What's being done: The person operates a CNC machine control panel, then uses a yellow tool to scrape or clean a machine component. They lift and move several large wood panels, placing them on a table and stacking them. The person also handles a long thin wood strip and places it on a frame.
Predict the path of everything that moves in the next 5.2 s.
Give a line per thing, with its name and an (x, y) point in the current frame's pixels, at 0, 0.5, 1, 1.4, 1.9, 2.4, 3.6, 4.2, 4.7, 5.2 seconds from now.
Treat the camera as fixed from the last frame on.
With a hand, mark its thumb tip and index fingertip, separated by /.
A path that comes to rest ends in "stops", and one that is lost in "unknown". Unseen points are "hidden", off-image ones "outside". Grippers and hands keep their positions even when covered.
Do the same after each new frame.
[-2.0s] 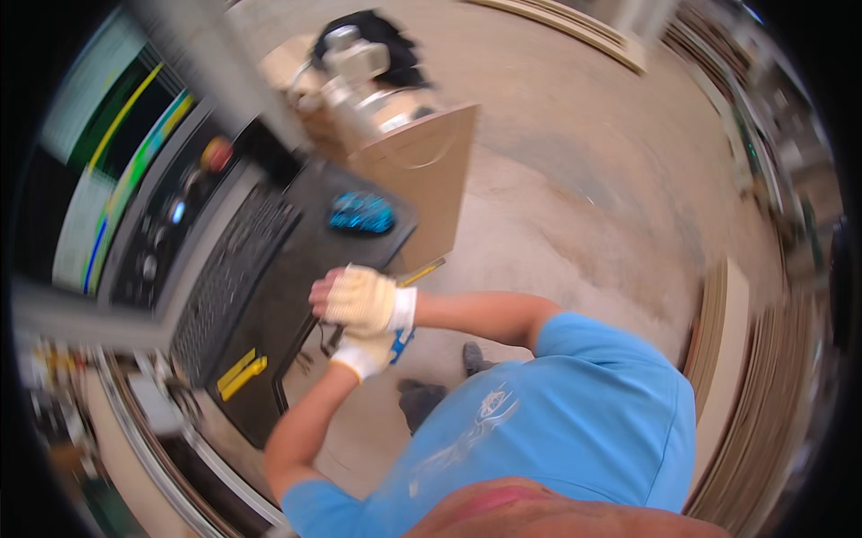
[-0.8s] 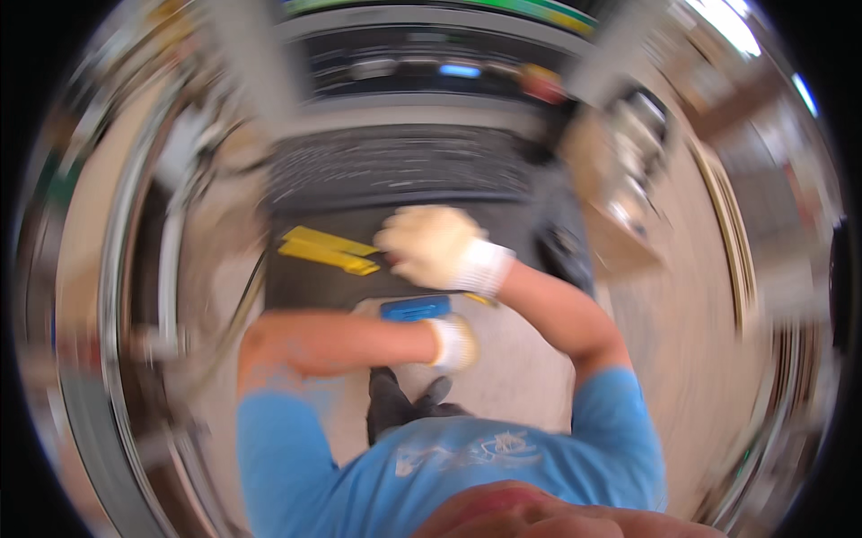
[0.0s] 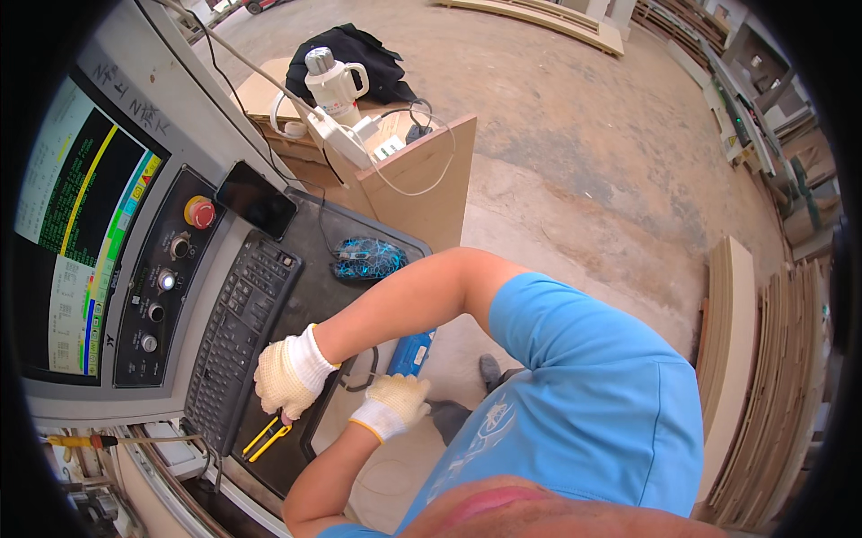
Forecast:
left hand: (425, 407)/(416, 394) (426, 411)/(417, 398) (427, 411)/(419, 398) (428, 413)/(420, 400) (428, 412)/(420, 398) (429, 394)/(428, 387) (423, 406)/(415, 397) (422, 408)/(415, 393) (424, 408)/(417, 397) (421, 388)/(419, 384)
right hand: (291, 423)/(283, 404) (289, 425)/(282, 405) (287, 418)/(282, 405) (292, 412)/(285, 403) (290, 411)/(284, 402) (302, 387)/(285, 391) (284, 414)/(281, 408) (290, 415)/(285, 409) (289, 415)/(287, 408) (275, 452)/(279, 454)

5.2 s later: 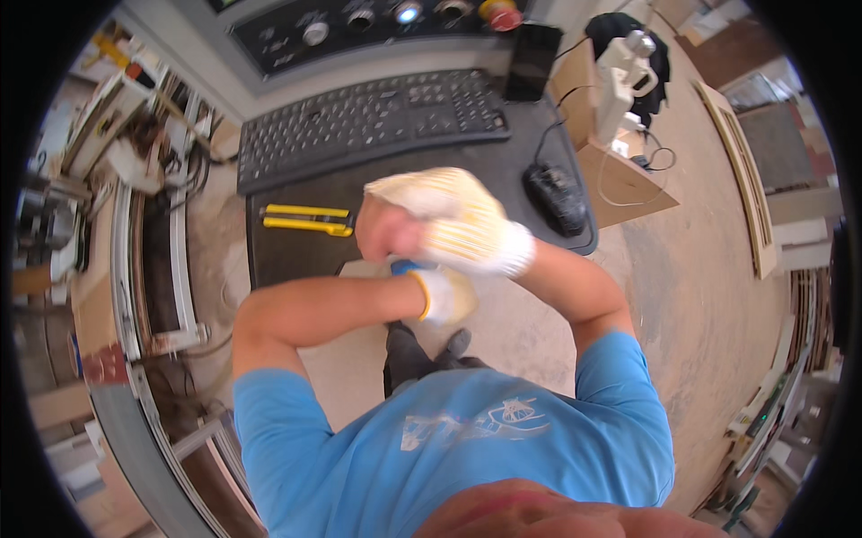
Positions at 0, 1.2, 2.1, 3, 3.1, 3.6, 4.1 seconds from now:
right hand: (377, 255)/(360, 258) (526, 63)/(575, 43) (507, 66)/(556, 68) (542, 201)/(548, 169) (541, 204)/(546, 171) (541, 205)/(542, 176) (537, 200)/(565, 156)

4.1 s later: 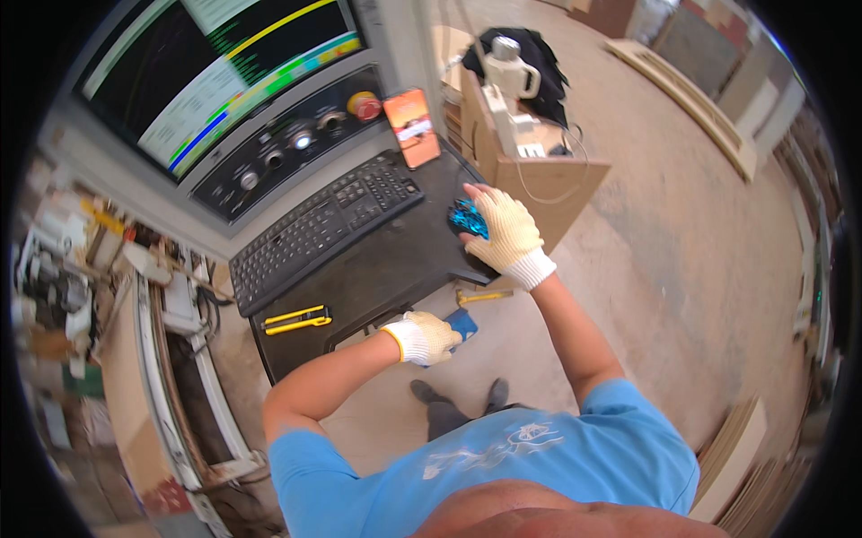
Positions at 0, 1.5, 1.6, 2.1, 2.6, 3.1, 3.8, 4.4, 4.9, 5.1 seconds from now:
yellow air blow gun: (102, 215) (102, 215) (102, 215) (102, 215) (99, 211) (96, 377) (157, 314) (198, 280) (189, 224) (197, 223)
black and blue computer mouse: (470, 219) (483, 232) (483, 232) (483, 232) (483, 232) (483, 232) (483, 232) hidden hidden hidden
left hand: (446, 358)/(449, 345) (386, 489)/(380, 491) (387, 480)/(382, 483) (352, 480)/(353, 479) (341, 489)/(350, 492) (279, 483)/(285, 484) (239, 443)/(242, 445) (187, 318)/(189, 316) (181, 318)/(184, 323) (184, 275)/(188, 280)
right hand: (467, 234)/(470, 187) (538, 409)/(541, 410) (532, 415)/(536, 415) (256, 402)/(237, 377) (182, 190)/(185, 186) (152, 332)/(141, 312) (296, 372)/(308, 371) (226, 287)/(233, 291) (213, 234)/(218, 240) (216, 235)/(221, 239)

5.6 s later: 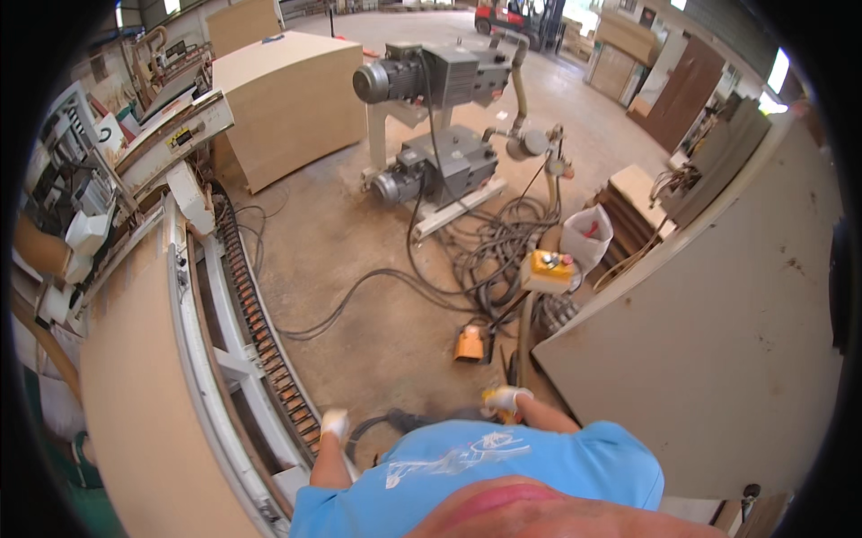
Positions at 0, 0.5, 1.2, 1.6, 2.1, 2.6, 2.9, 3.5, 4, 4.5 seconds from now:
yellow air blow gun: (492, 399) (427, 292) (315, 219) (262, 177) (321, 51) (218, 177) (209, 178) (260, 151) (256, 117) (262, 108)
left hand: (351, 415)/(351, 419) (324, 398)/(321, 400) (263, 298)/(273, 301) (212, 239)/(221, 237) (259, 342)/(262, 349) (262, 246)/(267, 254) (271, 248)/(277, 258) (219, 234)/(223, 240) (276, 167)/(267, 180) (275, 133)/(276, 139)
right hand: (487, 408)/(493, 412) (424, 311)/(431, 319) (327, 255)/(332, 259) (278, 215)/(282, 219) (340, 57)/(338, 60) (231, 199)/(231, 202) (218, 204)/(222, 203) (280, 179)/(279, 185) (263, 149)/(266, 152) (255, 113)/(254, 120)

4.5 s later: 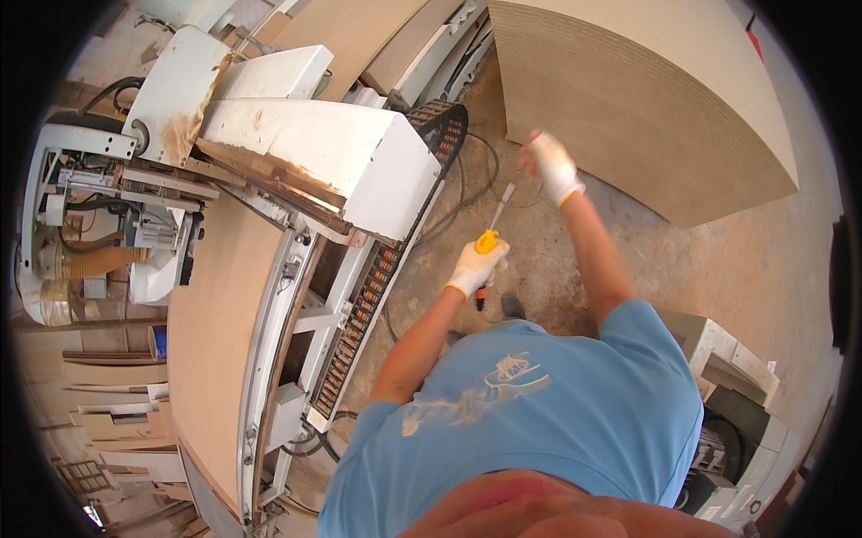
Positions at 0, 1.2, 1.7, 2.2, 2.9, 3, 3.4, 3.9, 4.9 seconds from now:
yellow air blow gun: (486, 243) (435, 286) (412, 269) (424, 349) (408, 307) (400, 277) (456, 169) (486, 128) (463, 97)
left hand: (507, 248)/(505, 250) (373, 295)/(386, 298) (389, 340)/(393, 336) (344, 354)/(362, 346) (422, 386)/(422, 388) (416, 393)/(421, 395) (406, 382)/(415, 383) (359, 392)/(357, 392) (294, 281)/(283, 292)
right hand: (522, 147)/(518, 150) (453, 301)/(449, 290) (428, 288)/(429, 270) (437, 356)/(436, 347) (420, 326)/(417, 309) (415, 310)/(406, 280) (465, 197)/(477, 181) (490, 141)/(501, 134) (469, 105)/(472, 103)

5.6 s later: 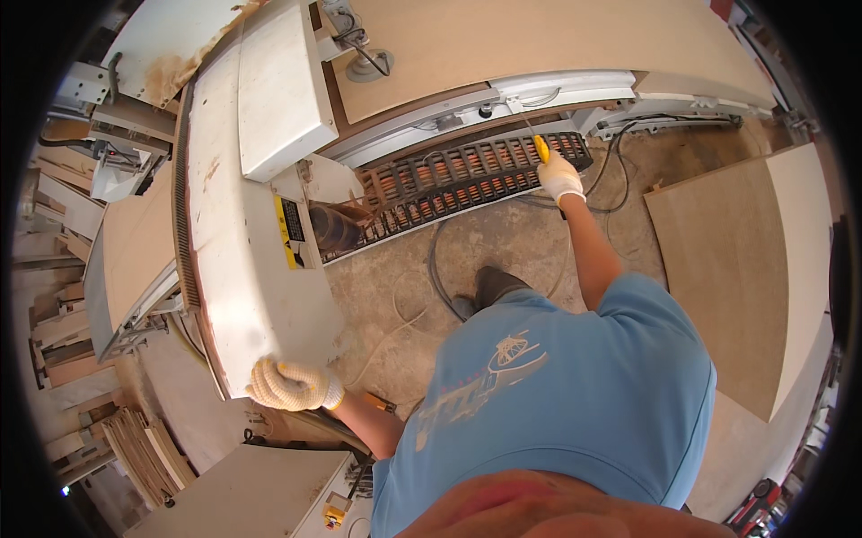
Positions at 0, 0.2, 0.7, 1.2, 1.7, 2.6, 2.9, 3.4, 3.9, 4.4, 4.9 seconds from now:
yellow air blow gun: (541, 149) (527, 143) (466, 144) (566, 111) (509, 120) (419, 155) (379, 173) (477, 155) (396, 166) (396, 177) (358, 187)
left hand: (276, 367)/(266, 359) (276, 378)/(266, 369) (263, 390)/(258, 389) (261, 379)/(254, 378) (267, 354)/(260, 353) (247, 358)/(240, 355) (243, 364)/(236, 362) (233, 367)/(228, 365) (243, 340)/(237, 338) (241, 335)/(233, 334) (237, 330)/(226, 334)
right hand: (540, 166)/(548, 160) (532, 158)/(531, 156) (468, 151)/(467, 144) (559, 118)/(564, 113) (503, 132)/(506, 124) (419, 166)/(421, 158) (381, 182)/(384, 174) (469, 163)/(479, 163) (395, 176)/(400, 167) (399, 188)/(403, 181) (362, 197)/(363, 185)

